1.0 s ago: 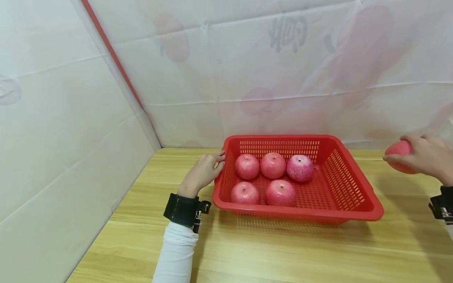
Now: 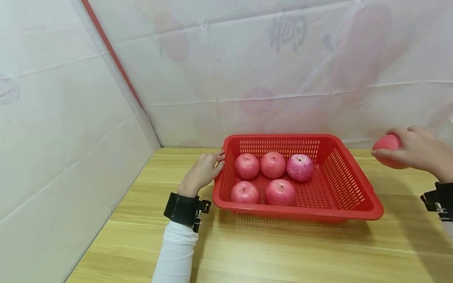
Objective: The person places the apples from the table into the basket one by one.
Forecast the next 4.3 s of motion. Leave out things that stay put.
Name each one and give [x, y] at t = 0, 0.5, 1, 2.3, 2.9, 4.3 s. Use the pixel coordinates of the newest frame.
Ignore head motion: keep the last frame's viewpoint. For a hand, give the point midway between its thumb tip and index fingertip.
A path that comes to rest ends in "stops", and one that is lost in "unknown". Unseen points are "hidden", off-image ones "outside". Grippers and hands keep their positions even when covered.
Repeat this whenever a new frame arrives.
large red apple: [390, 151] [383, 148] [375, 148] [351, 151] [338, 153] hidden
right hand: [392, 144] [385, 142] [373, 142] [346, 149] [334, 149] unknown

